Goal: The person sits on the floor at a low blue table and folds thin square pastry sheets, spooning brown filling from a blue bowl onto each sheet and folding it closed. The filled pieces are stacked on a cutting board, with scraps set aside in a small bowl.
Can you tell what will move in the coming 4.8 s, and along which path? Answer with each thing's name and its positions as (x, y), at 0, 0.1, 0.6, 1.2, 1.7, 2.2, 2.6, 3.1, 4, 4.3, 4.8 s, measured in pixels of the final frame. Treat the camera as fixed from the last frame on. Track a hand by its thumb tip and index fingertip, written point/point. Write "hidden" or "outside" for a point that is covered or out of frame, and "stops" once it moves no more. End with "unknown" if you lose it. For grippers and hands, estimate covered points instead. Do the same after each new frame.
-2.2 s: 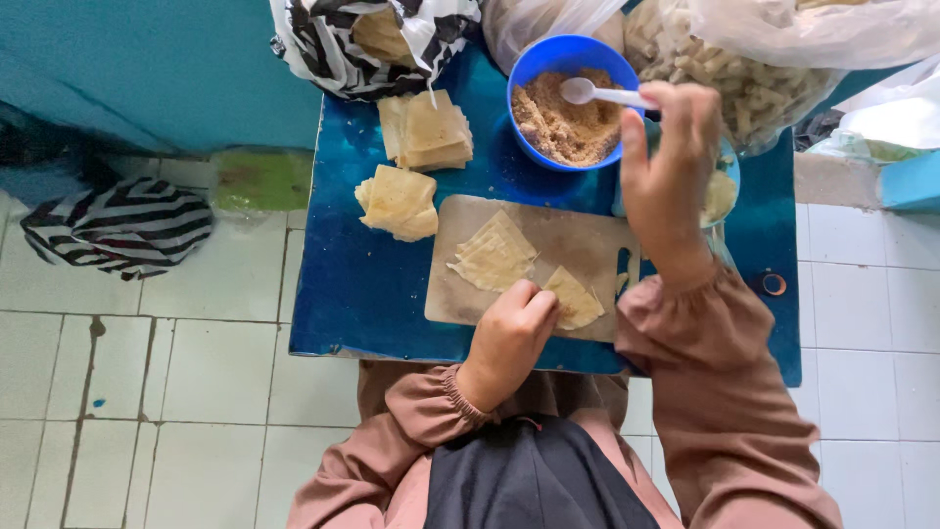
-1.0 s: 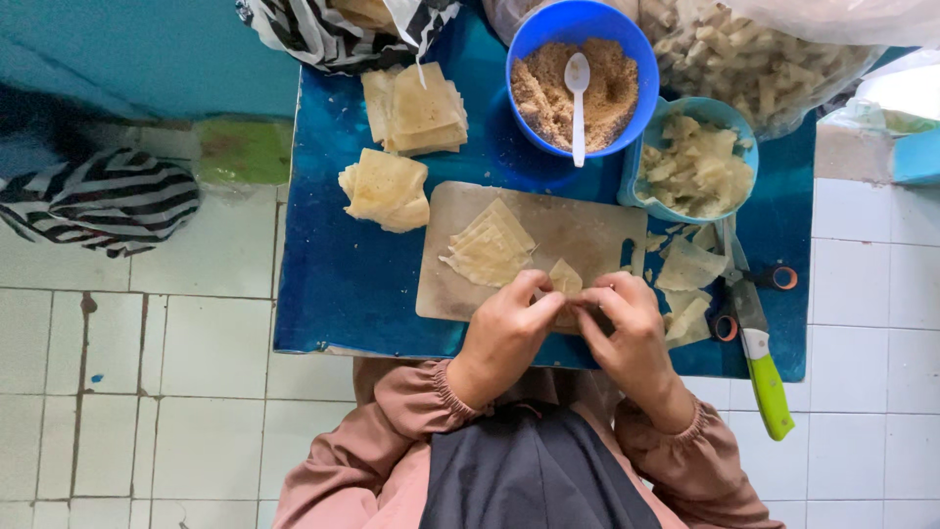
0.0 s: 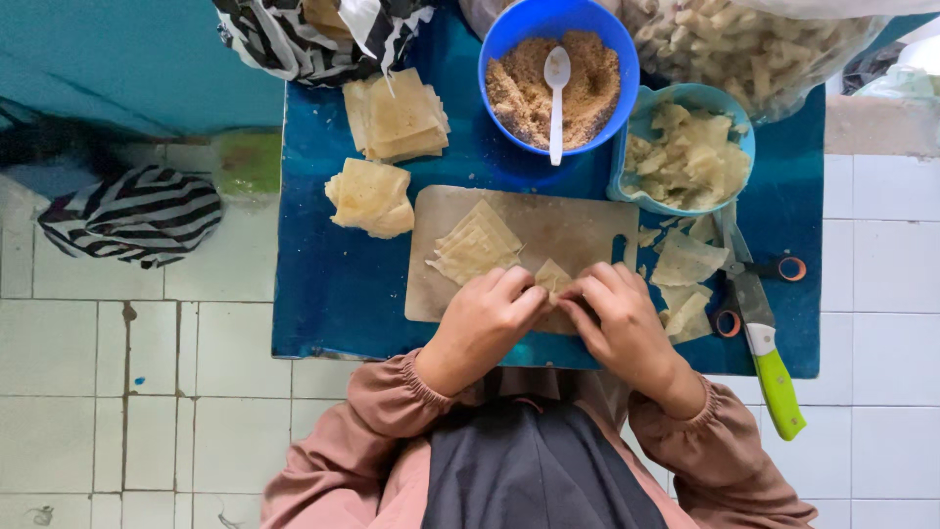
thin pastry sheet: (554, 287) (552, 284) (557, 284) (553, 293) (549, 292) (538, 273) (716, 64) hidden hidden hidden hidden
left hand: (545, 310)/(536, 302) (544, 305)/(533, 299) (549, 308)/(550, 298) (547, 307)/(537, 301) (531, 323)/(543, 289) (487, 294)/(499, 250) (427, 262)/(414, 223) (440, 235)/(436, 233) (448, 251)/(442, 249) (447, 249)/(441, 247) (445, 241)/(440, 239)
right hand: (566, 307)/(568, 296) (567, 303)/(568, 293) (562, 309)/(561, 290) (566, 309)/(568, 302) (563, 308)/(560, 291) (552, 289)/(545, 258) (732, 103)/(742, 70) (511, 299)/(498, 283) (603, 363)/(602, 346) (666, 410)/(672, 398) (695, 310)/(692, 299)

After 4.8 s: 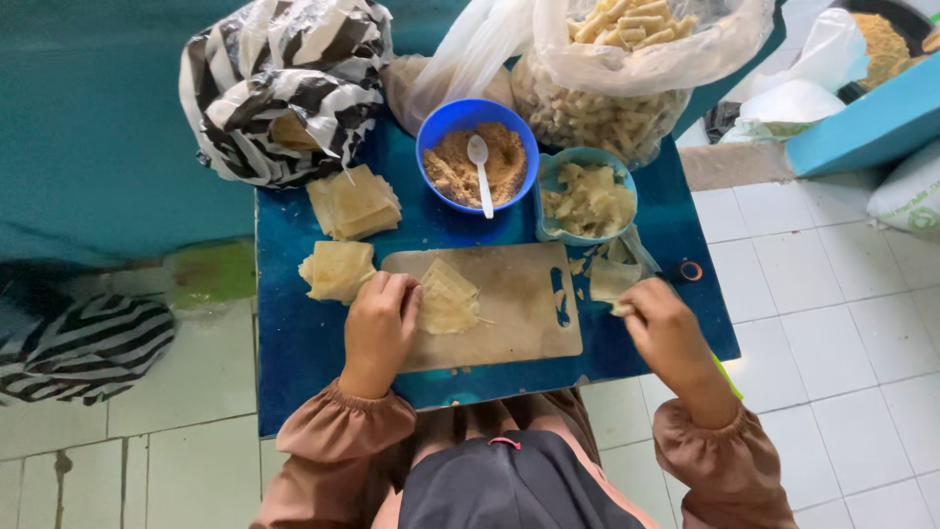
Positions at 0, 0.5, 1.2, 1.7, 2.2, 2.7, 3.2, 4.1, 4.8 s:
white plastic spoon: (482, 173) (482, 173) (482, 173) (482, 173) (501, 144) (533, 128) (579, 268) (574, 305) (507, 167)
thin pastry sheet: (448, 298) (448, 298) (485, 310) (510, 314) (513, 311) (505, 312) (495, 319) stops
torn pastry scrap: (623, 306) (608, 262) stops
left hand: (420, 290)/(414, 289) (418, 285)/(413, 284) (420, 283)/(414, 282) (493, 332)/(476, 326) (484, 328)/(488, 306) (483, 327)/(488, 303) (477, 338)/(472, 306) (484, 339)/(472, 304) (488, 335)/(480, 327)
right hand: (630, 310)/(625, 301) (629, 257)/(627, 246) (536, 337)/(517, 317) (497, 229)/(479, 190) (504, 144)/(502, 128) (552, 108)/(536, 116) (612, 252)/(588, 253) (601, 297)/(581, 294) (532, 200)/(543, 198)

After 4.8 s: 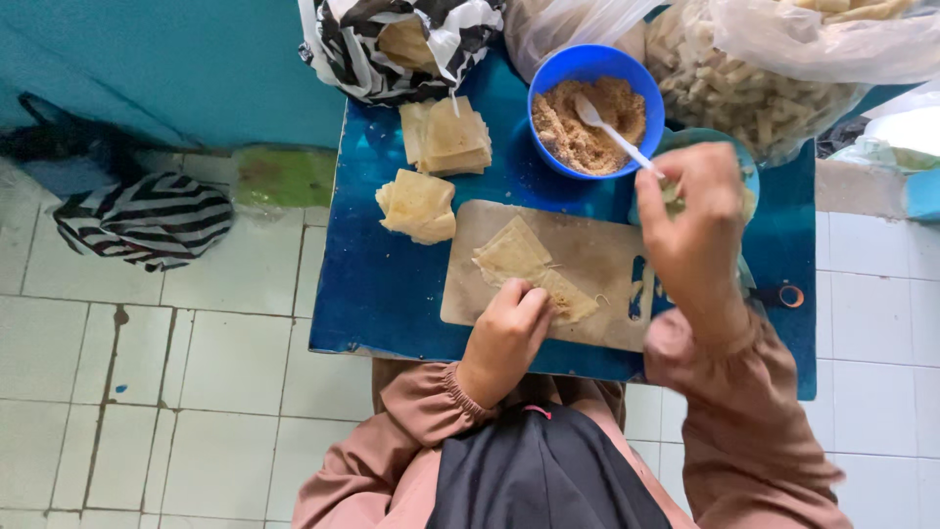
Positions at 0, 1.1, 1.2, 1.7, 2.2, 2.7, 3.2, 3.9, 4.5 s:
right hand: (645, 179)/(659, 180) (581, 310)/(580, 289) (578, 311)/(578, 293) (581, 318)/(579, 305) (571, 308)/(573, 299) stops

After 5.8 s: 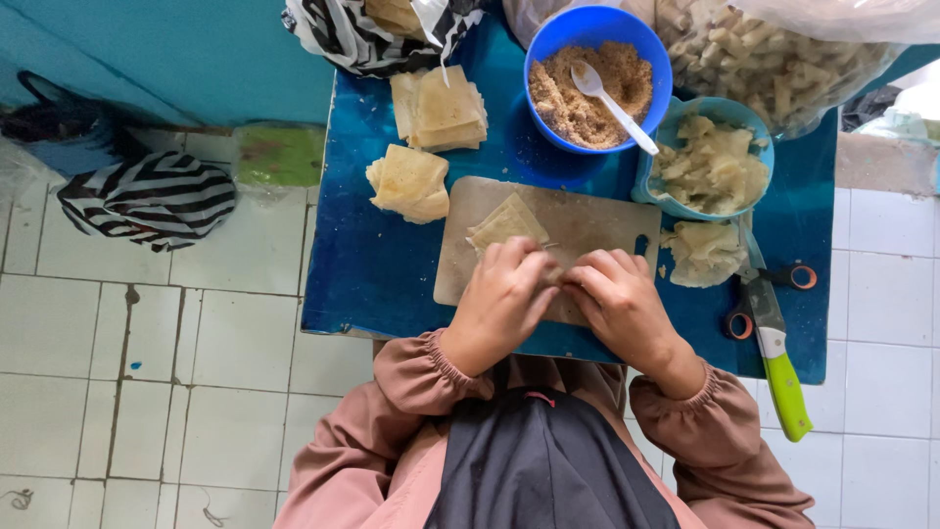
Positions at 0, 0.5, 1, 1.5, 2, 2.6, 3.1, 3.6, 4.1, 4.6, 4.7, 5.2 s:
white plastic spoon: (611, 104) (611, 104) (611, 104) (611, 104) (611, 104) (638, 97) (647, 65) (655, 225) (580, 305) (631, 142) (621, 100) (593, 97)
thin pastry sheet: (557, 276) (551, 269) (800, 59) hidden hidden hidden hidden hidden hidden hidden hidden hidden
thin pastry sheet: (508, 223) (508, 223) (508, 223) (508, 223) (551, 264) (567, 261) (553, 265) (546, 273) (552, 272) (543, 271) (545, 269) (538, 263)
left hand: (550, 291)/(553, 267) (531, 271)/(550, 222) (483, 230)/(484, 197) (487, 209)/(472, 213) (484, 216)/(476, 212) (548, 277)/(539, 266) (530, 270)/(531, 249) (515, 289)/(517, 259) (523, 282)/(521, 251) (520, 265)/(520, 229) (532, 267)/(528, 232) (522, 271)/(523, 257)
right hand: (569, 291)/(566, 281) (567, 283)/(565, 267) (802, 92)/(811, 76) (550, 276)/(529, 246) (589, 303)/(575, 284) (670, 99)/(672, 92) (687, 36)/(659, 51) (716, 221)/(685, 220) (597, 346)/(594, 325) (641, 162)/(647, 147) (624, 103)/(629, 88) (553, 280)/(566, 270)

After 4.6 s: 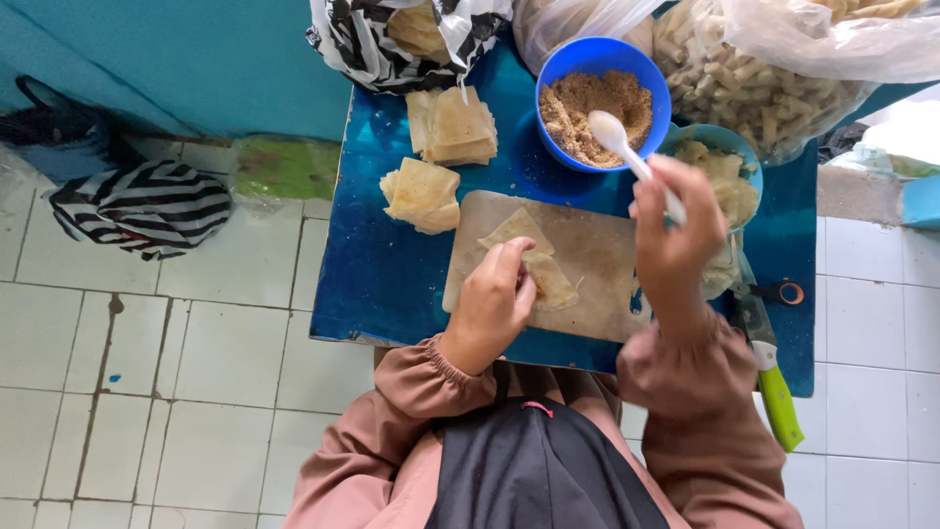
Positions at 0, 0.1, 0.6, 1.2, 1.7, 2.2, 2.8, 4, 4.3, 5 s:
white plastic spoon: (636, 163) (626, 124) (601, 120) stops
left hand: (529, 275)/(532, 241) (541, 278)/(539, 244) (532, 282)/(532, 268) (533, 286)/(532, 255) (522, 296)/(532, 278) (534, 291)/(530, 285) (527, 291)/(527, 282) (535, 300)/(528, 286) (538, 306)/(545, 283) (509, 285)/(528, 239)
right hand: (648, 181)/(653, 167) (633, 126)/(637, 113) (559, 292)/(573, 282) (555, 288)/(559, 270) (551, 302)/(549, 284) (546, 294)/(551, 283) (550, 290)/(551, 279) (542, 302)/(545, 287) (546, 305)/(545, 292) (551, 295)/(542, 269)

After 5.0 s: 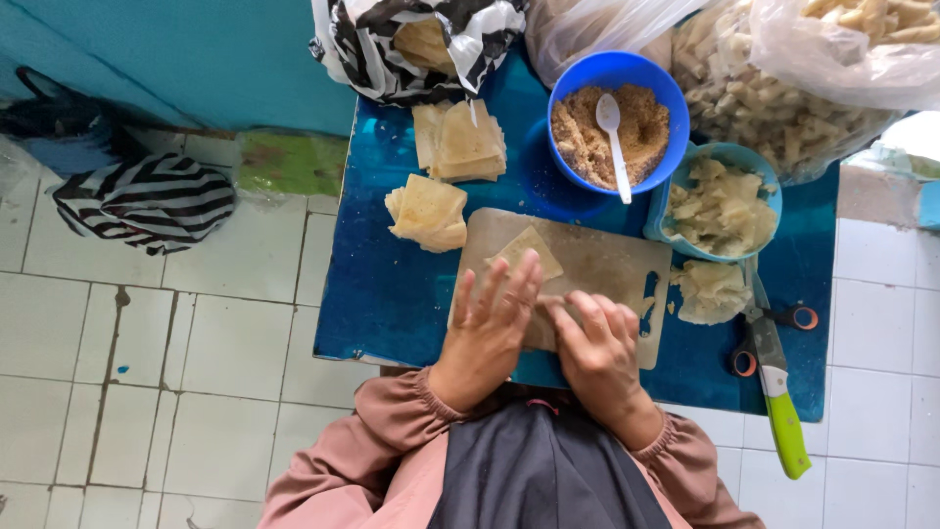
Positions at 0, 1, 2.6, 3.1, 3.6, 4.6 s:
white plastic spoon: (615, 144) (615, 144) (615, 144) (615, 144) (615, 144) (626, 67)
thin pastry sheet: (527, 251) (527, 251) (518, 243) (520, 220) (505, 204) (559, 219)
left hand: (515, 313)/(536, 267) (477, 303)/(471, 265) unknown
right hand: (558, 325)/(550, 299) (617, 280)/(613, 291) (533, 252)/(544, 250) (530, 236)/(540, 234) (520, 224)/(528, 218) (650, 84)/(655, 71)

